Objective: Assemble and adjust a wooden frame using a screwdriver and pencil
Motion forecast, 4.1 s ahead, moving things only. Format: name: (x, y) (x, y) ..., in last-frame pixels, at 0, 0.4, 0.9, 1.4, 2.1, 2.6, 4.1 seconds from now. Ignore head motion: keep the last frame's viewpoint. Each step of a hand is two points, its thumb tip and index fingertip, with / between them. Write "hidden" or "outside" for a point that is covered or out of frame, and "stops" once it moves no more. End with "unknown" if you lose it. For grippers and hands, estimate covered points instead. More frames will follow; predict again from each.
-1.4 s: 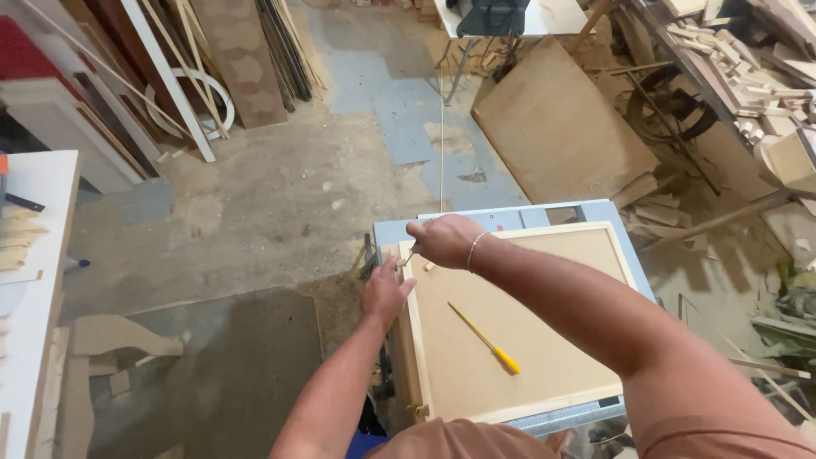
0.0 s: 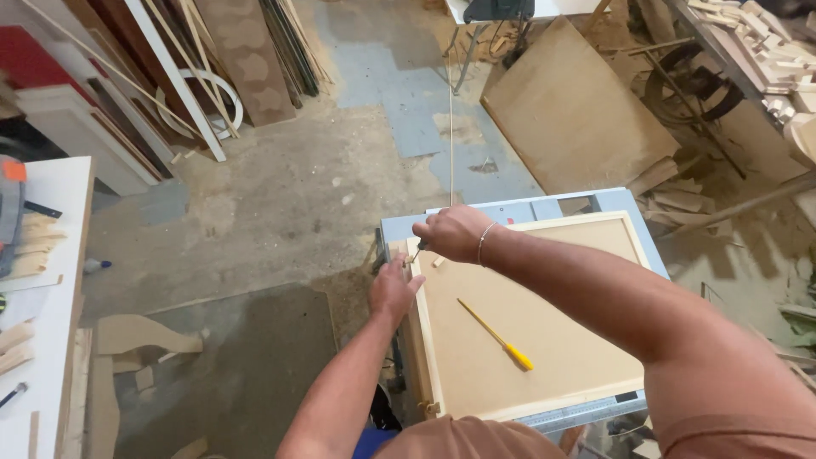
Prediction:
black-handled screwdriver: (421, 246) (423, 246) (427, 243) (516, 296) (523, 331) (700, 325) (733, 316)
yellow screwdriver: (500, 339) (500, 339) (500, 339) (500, 339) (523, 329) (701, 332) (727, 343)
wooden framed panel with brass hinges: (535, 315) (535, 315) (535, 315) (547, 308) (554, 317) stops
left hand: (423, 278)/(405, 256) (424, 278)/(405, 256) (424, 278)/(406, 256) (434, 314)/(418, 305) (444, 347)/(426, 339) (433, 373)/(425, 382) (403, 247)/(415, 256)
right hand: (427, 247)/(426, 234) (434, 248)/(429, 237) (428, 246)/(438, 233) (522, 316)/(530, 305) (530, 350)/(532, 340) (693, 337)/(691, 350) (718, 328)/(716, 346)

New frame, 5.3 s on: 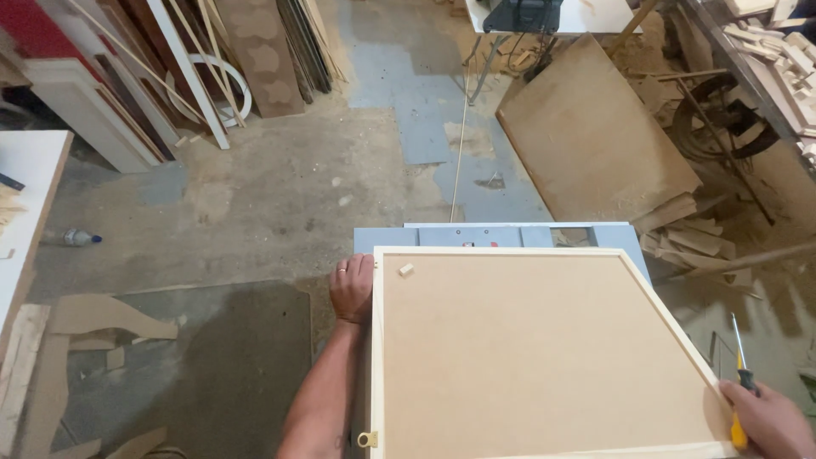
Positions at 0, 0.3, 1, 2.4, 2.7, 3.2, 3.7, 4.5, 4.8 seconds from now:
black-handled screwdriver: (743, 368) (743, 370) (742, 371) (675, 396) (675, 391) (654, 323) (655, 321) (665, 331) (608, 369)
yellow screwdriver: (738, 402) (739, 403) (735, 405) (667, 403) (666, 400) (646, 343) (647, 343) (663, 322) (602, 357)
wooden framed panel with brass hinges: (533, 349) (533, 349) (531, 348) (504, 350) (502, 346) (504, 345) (501, 342) (497, 363) (514, 355)
left hand: (367, 259)/(368, 267) (366, 261)/(368, 269) (358, 275)/(360, 258) (368, 437)/(360, 436) (383, 458)/(354, 420) outside/(360, 432) outside/(360, 432) outside/(351, 431) (395, 335)/(388, 310)
right hand: (724, 381)/(735, 400) (725, 382)/(735, 409) (723, 382)/(731, 402) (663, 409)/(662, 416) (660, 399)/(661, 413) (639, 333)/(641, 345) (639, 333)/(640, 340) (653, 337)/(655, 347) (599, 377)/(606, 380)

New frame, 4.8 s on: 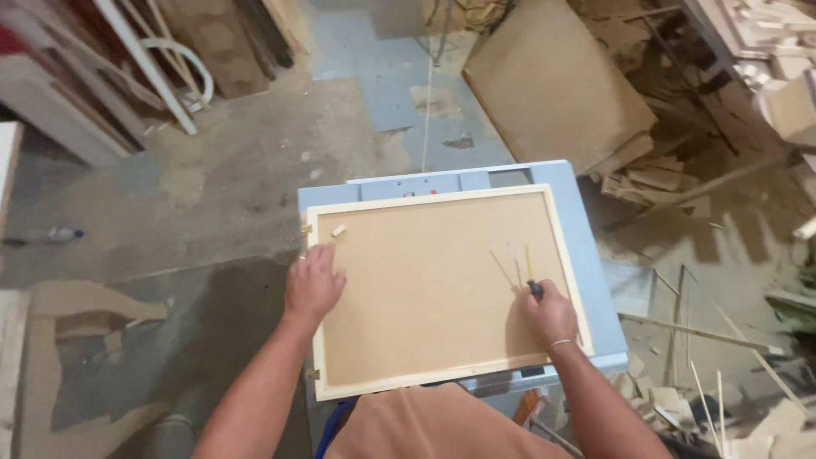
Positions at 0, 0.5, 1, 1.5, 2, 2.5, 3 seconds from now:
black-handled screwdriver: (529, 283) (548, 290) (610, 289) (609, 294) (627, 297) hidden hidden
yellow screwdriver: (530, 277) (540, 288) (595, 298) (593, 307) (594, 318) stops
small wooden block: (338, 231) hidden hidden hidden (531, 305) (590, 256) (578, 249)
left hand: (341, 273)/(333, 252) (411, 266)/(410, 258) (469, 318)/(471, 314) (476, 313)/(472, 306) (533, 311)/(530, 309) (483, 317)/(478, 306) (326, 351)/(309, 341)
right hand: (527, 293)/(535, 297) (544, 304)/(549, 311) (600, 297)/(604, 305) (605, 298)/(604, 299) (535, 306)/(526, 303) (576, 256)/(580, 259) (579, 248)/(581, 252)

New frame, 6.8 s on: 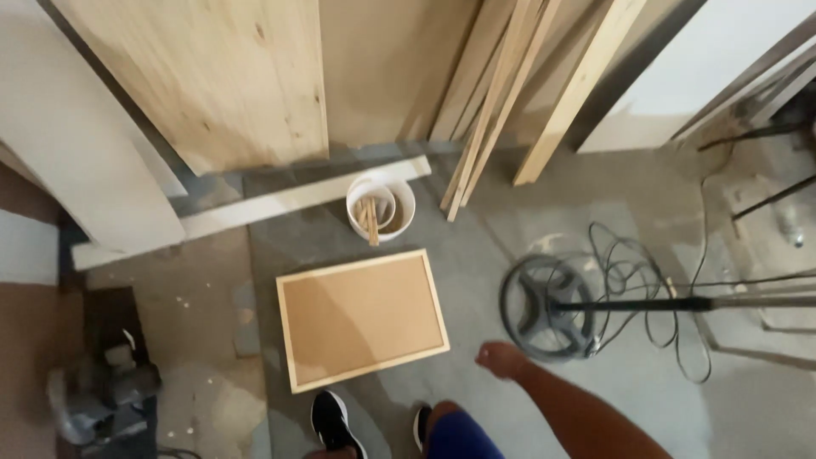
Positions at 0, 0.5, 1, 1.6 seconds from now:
right hand: (475, 354)/(482, 356) (450, 321)/(457, 317) (434, 331)/(445, 324) (438, 325)/(449, 330)

